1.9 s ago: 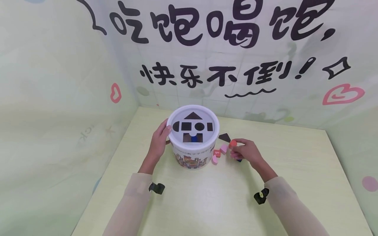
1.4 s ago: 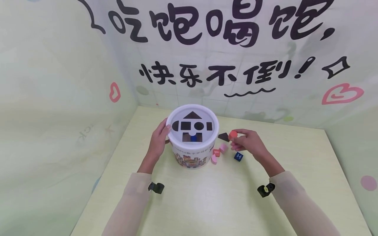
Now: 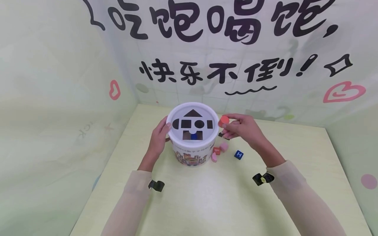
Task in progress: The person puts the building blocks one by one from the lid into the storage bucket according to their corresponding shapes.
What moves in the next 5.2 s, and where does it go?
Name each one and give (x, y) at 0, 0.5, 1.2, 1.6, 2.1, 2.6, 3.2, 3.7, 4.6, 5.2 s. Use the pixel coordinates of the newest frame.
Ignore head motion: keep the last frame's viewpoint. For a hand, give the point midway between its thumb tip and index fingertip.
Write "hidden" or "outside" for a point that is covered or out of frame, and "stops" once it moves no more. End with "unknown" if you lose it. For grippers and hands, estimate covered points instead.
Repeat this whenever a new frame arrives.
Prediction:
red cylinder block: (224, 121) (215, 120) (202, 119) (200, 120) hidden hidden hidden hidden hidden hidden
right hand: (216, 122) (207, 120) (194, 120) (193, 120) (195, 120) (208, 118) (218, 123) (219, 131) (218, 143) (218, 145)

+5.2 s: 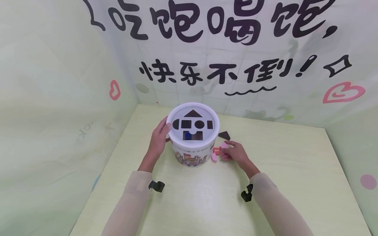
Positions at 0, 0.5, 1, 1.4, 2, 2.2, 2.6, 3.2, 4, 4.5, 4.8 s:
pink cube block: (224, 147) (224, 147) (227, 140) (228, 134) (229, 125) (230, 123) (229, 119) (218, 117) (197, 120) (188, 120) (187, 122)
right hand: (218, 145) (217, 146) (221, 139) (222, 133) (221, 123) (223, 121) (222, 117) (209, 116) (189, 120) (181, 121) (179, 122)

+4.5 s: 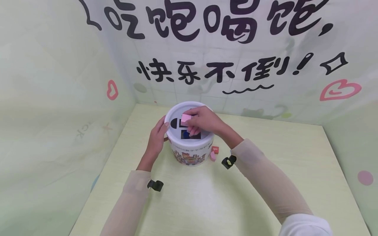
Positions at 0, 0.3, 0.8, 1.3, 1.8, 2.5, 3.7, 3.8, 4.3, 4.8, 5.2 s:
right hand: (178, 120) (177, 121) (179, 119) (191, 114) (201, 112) (213, 115) (212, 141) (212, 143) (210, 148) stops

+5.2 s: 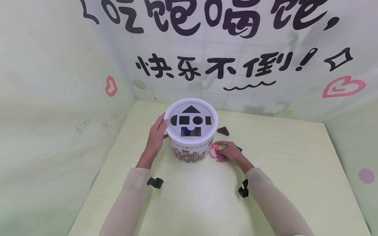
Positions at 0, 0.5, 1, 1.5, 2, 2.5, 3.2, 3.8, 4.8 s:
red cube block with white marking: (215, 147) (216, 145) (220, 138) (224, 132) (223, 125) (224, 117) (223, 115) (215, 112) (194, 111)
right hand: (210, 148) (211, 145) (216, 139) (218, 133) (218, 126) (218, 118) (217, 115) (209, 114) (189, 113)

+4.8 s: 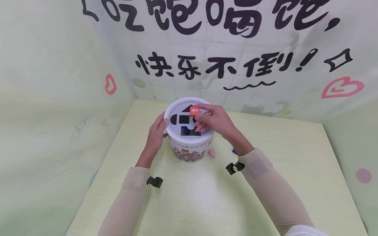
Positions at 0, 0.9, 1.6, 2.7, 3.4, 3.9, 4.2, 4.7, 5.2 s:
red cube block with white marking: (195, 111) (185, 114) (177, 121) hidden hidden hidden hidden hidden hidden
right hand: (189, 112) (180, 116) (171, 121) (170, 113) (177, 111) (187, 110) (192, 111) (200, 112) (207, 119)

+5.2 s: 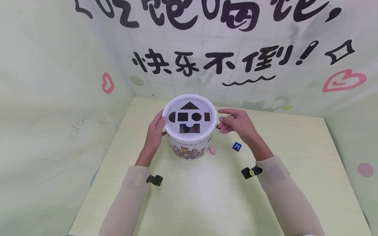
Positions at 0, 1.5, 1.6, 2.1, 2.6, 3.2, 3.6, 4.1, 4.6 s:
pink semicircle block: (213, 149) (213, 149) (213, 149) (213, 149) (212, 149) (213, 149) (213, 147) (218, 141) (224, 132)
right hand: (213, 115) (210, 140) (210, 141) (208, 146) (208, 148) (206, 150) (207, 149) (212, 142) (217, 133)

